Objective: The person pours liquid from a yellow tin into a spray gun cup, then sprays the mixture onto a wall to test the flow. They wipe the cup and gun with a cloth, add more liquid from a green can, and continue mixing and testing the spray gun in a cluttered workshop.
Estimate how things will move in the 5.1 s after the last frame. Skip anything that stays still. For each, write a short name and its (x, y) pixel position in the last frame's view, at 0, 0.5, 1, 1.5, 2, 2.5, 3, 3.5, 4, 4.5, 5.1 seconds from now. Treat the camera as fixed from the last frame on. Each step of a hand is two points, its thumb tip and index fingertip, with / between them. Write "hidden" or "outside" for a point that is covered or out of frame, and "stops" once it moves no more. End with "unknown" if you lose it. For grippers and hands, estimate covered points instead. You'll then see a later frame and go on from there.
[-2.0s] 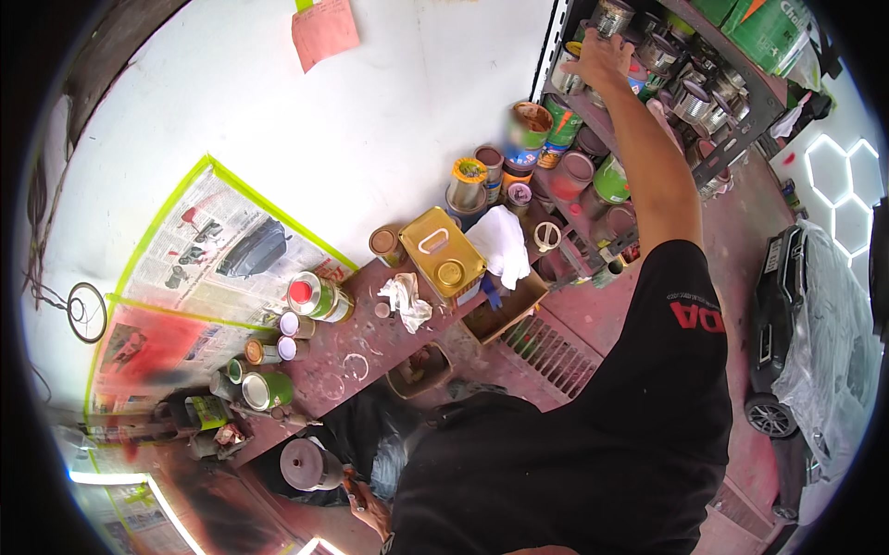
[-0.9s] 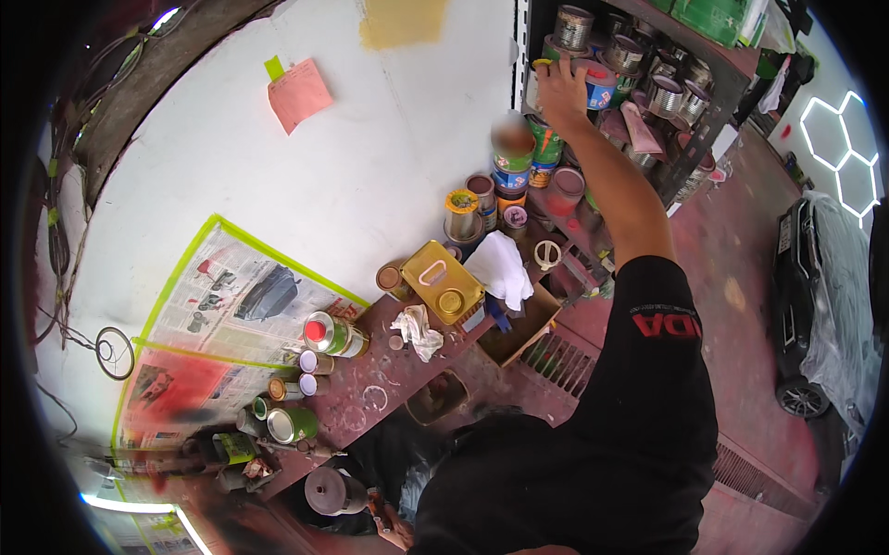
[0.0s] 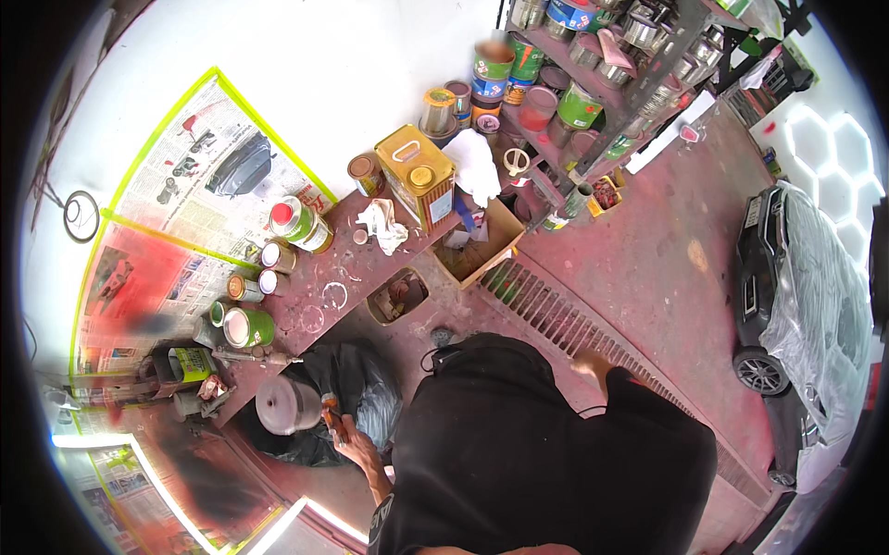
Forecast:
orange spray gun with translucent cup: (318, 407) (340, 428) (348, 447) (342, 427) (344, 432) (343, 430) (357, 456) (351, 450) (342, 448) (345, 434) (352, 442)
round grey cup lid: (276, 405) (300, 417) (310, 443) (298, 429) (300, 442) (294, 440) (307, 470) (300, 462) (293, 457) (293, 449) (306, 459)
blue can with red cap: (571, 11) (571, 11) (571, 11) (571, 11) outside (515, 89) (535, 90) stops
small silver can with purple lid: (488, 128) (488, 128) (488, 128) (488, 128) (488, 128) (488, 128) (488, 128) (481, 132) (484, 131) (575, 9) (571, 4)
left hand: (343, 415)/(342, 414) (363, 443)/(365, 443) (377, 454)/(368, 449) (377, 429)/(377, 429) (381, 430)/(367, 428) (380, 424)/(381, 425) (389, 446)/(384, 444) (385, 442)/(383, 441) (381, 434)/(381, 434) (380, 426)/(383, 425) (390, 430)/(391, 426)
right hand: (574, 357)/(583, 351) (567, 348)/(573, 345) (546, 312)/(552, 301) (553, 25)/(590, 11) outside (502, 94)/(531, 71) (526, 99)/(544, 81) (468, 145)/(490, 118) (478, 139)/(490, 119) (566, 10)/(581, 0) outside

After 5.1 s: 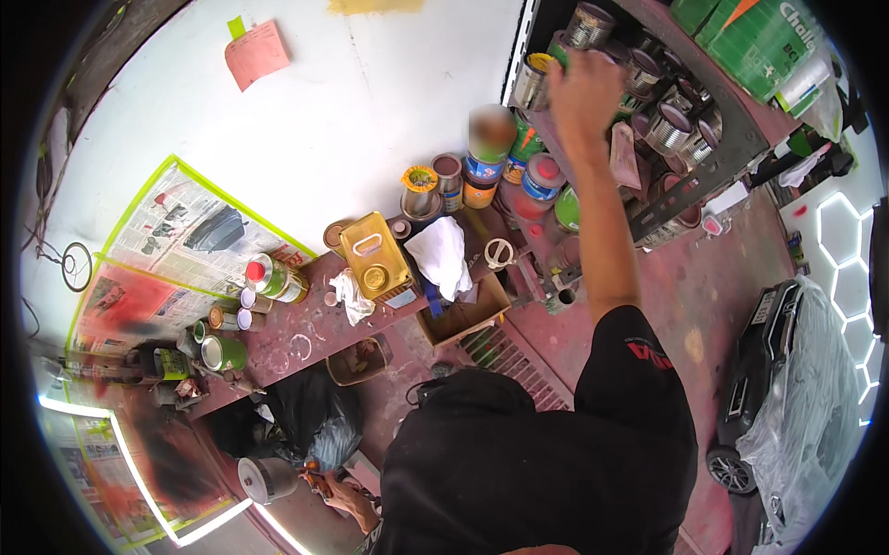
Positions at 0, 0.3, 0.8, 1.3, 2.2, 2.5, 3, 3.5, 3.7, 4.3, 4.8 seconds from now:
orange spray gun with translucent cup: (294, 476) (291, 471) (298, 483) (293, 481) (297, 466) (310, 453) (320, 496) (322, 511) (322, 511) (312, 510) (160, 449)
round grey cup lid: (253, 480) (247, 475) (256, 489) (252, 486) (258, 467) (286, 429) (287, 490) (295, 503) (291, 502) (280, 505) hidden
left hand: (329, 475)/(332, 471) (322, 471)/(324, 467) (328, 480)/(327, 477) (327, 480)/(325, 477) (327, 467)/(317, 462) (327, 460)/(328, 457) (332, 493)/(335, 492) (344, 516)/(336, 513) (347, 517)/(340, 514) (329, 509)/(318, 506) (176, 447)/(186, 447)
right hand: (546, 69)/(566, 51) (529, 92)/(520, 55) (538, 97)/(524, 59) (531, 107)/(523, 64) (547, 86)/(544, 80) (516, 63)/(578, 24) (425, 242)/(467, 182) (375, 318)/(384, 263) (342, 338)/(333, 290) (333, 361)/(326, 311) (324, 319)/(324, 276)

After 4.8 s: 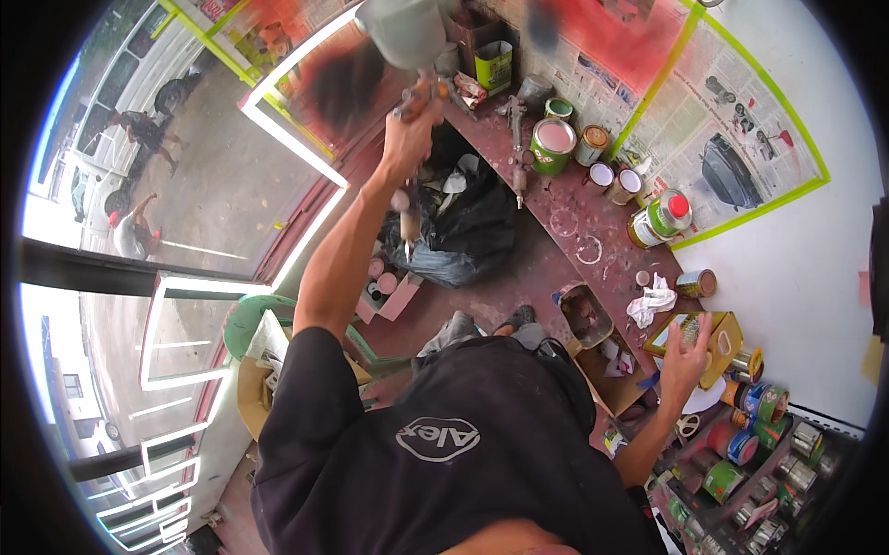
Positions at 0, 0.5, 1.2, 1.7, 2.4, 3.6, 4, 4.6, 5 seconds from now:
orange spray gun with translucent cup: (421, 72) (464, 7) (468, 10) (495, 9) (494, 0) outside (478, 0) (472, 2) (470, 3)
left hand: (439, 100)/(438, 113) (481, 12)/(483, 33) (486, 16)/(484, 35) (508, 24)/(498, 39) (504, 14)/(497, 33) (489, 8)/(474, 23) (494, 7)/(487, 28) (488, 8)/(482, 28) (483, 9)/(480, 27)
right hand: (679, 325)/(709, 313) (662, 379)/(688, 379) (627, 377)/(655, 380) (619, 327)/(626, 328) (611, 284)/(614, 284) (605, 303)/(612, 300) (600, 310)/(603, 305) stops

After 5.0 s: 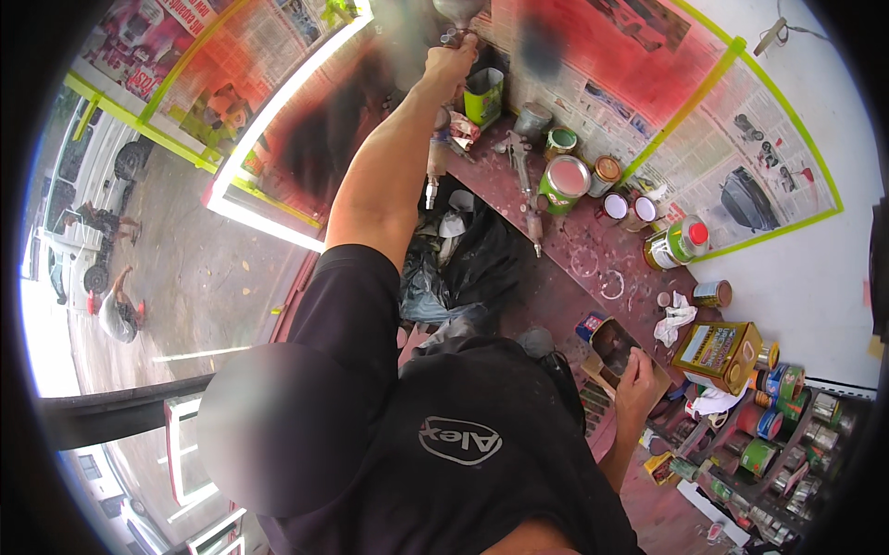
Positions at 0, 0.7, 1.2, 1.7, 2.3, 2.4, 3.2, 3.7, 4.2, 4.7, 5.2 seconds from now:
orange spray gun with translucent cup: (457, 31) (460, 31) (465, 52) (494, 237) (498, 282) (500, 281) (503, 275) (493, 275) (465, 245) (395, 92) (419, 54)
round grey cup lid: hidden hidden hidden (536, 207) (535, 262) (538, 266) (554, 267) (572, 230) (585, 189) (607, 266) (612, 275)
left hand: (474, 36)/(471, 59) (481, 36)/(474, 60) (484, 71)/(480, 84) (493, 254)/(493, 234) (493, 293)/(498, 268) (496, 296)/(501, 272) (495, 291)/(503, 279) (481, 292)/(487, 282) (461, 270)/(463, 261) (387, 123)/(378, 122) (411, 78)/(391, 55)
right hand: (635, 357)/(635, 351) (636, 361)/(635, 354) (620, 344)/(631, 331) (492, 233)/(558, 145) (517, 283)/(527, 212) (522, 294)/(524, 224) (584, 297)/(532, 228) (550, 298)/(571, 169) (565, 219)/(589, 160) (608, 259)/(620, 258) (591, 271)/(633, 272)

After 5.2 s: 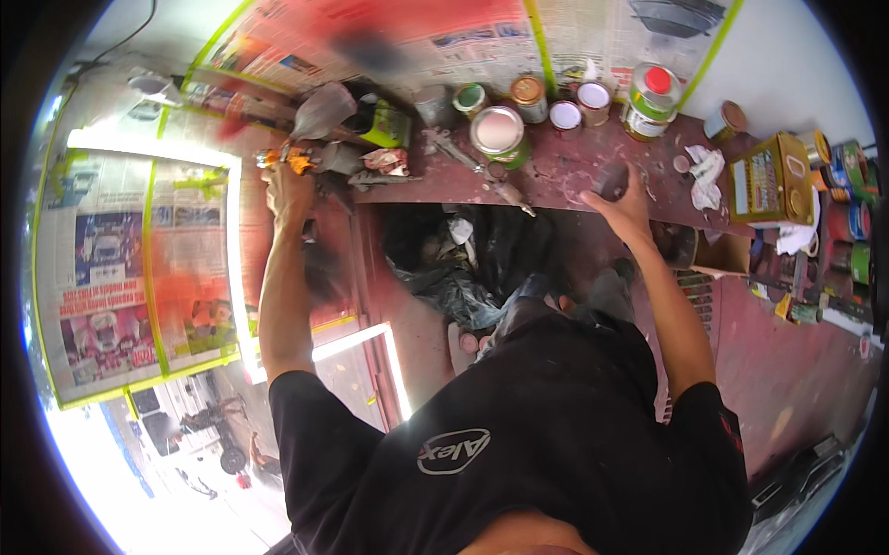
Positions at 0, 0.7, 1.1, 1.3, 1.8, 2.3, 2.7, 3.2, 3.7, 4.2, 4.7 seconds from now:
orange spray gun with translucent cup: (296, 150) (293, 132) (291, 120) (294, 112) (295, 106) (287, 141) (549, 259) (674, 384) (677, 405) (705, 371) (704, 349)
crumpled stained white rag: (706, 176) (706, 176) (701, 164) (730, 174) (771, 278) (776, 317) (768, 354) (768, 444) (723, 478) (728, 431) (705, 467)
left hand: (308, 173)/(280, 170) (286, 163)/(269, 142) (283, 149)/(269, 131) (283, 142)/(266, 121) (290, 138)/(273, 120) (305, 166)/(280, 162) (543, 297)/(558, 275) (651, 387)/(668, 382) (663, 399)/(679, 397) (677, 370)/(702, 357) (681, 355)/(703, 335)
right hand: (585, 195)/(628, 161) (628, 184)/(671, 171) (702, 161)/(714, 158) (734, 175)/(736, 173) (788, 290)/(787, 280) (788, 324)/(785, 311) (780, 352)/(781, 340) (754, 433)/(764, 419) (731, 460)/(730, 456) (738, 412)/(738, 411) (726, 439)/(710, 439)

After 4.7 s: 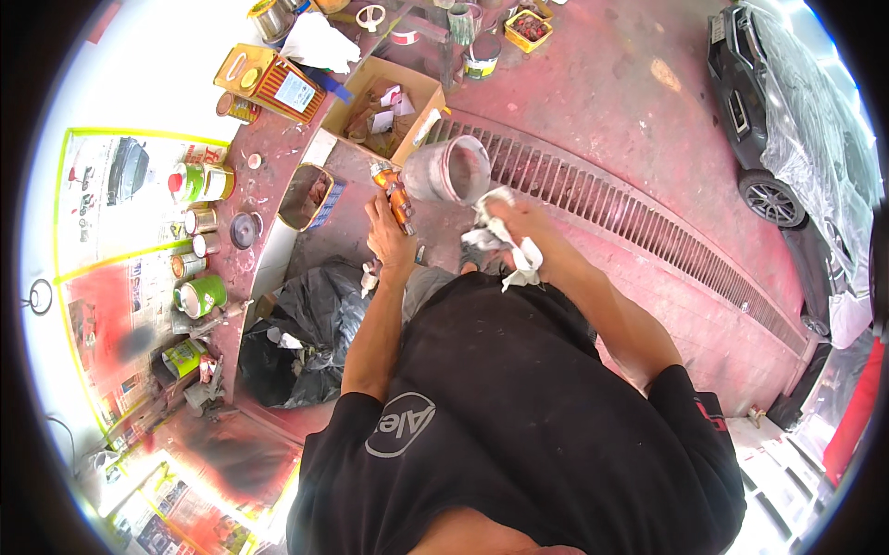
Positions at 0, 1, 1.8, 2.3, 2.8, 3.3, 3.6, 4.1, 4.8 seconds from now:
orange spray gun with translucent cup: (407, 187) (387, 189) (387, 214) (352, 249) (357, 246) (337, 270) (341, 270) (364, 237) (371, 232)
crumpled stained white rag: (504, 239) (491, 100) (431, 160) (458, 161) (478, 153) (460, 128) (530, 119) (336, 199) (392, 238)
left hand: (403, 215)/(383, 188) (377, 225)/(363, 207) (368, 241)/(359, 218) (356, 258)/(352, 245) (360, 260)/(350, 249) (348, 275)/(348, 269) (347, 276)/(345, 272) (363, 251)/(352, 235) (360, 264)/(354, 231)
right hand: (491, 194)/(482, 217) (485, 104)/(512, 82) (428, 168)/(425, 176) (485, 133)/(464, 137) (523, 131)/(492, 123) (498, 107)/(478, 96) (548, 95)/(533, 99) (381, 232)/(350, 210) (410, 244)/(395, 242)

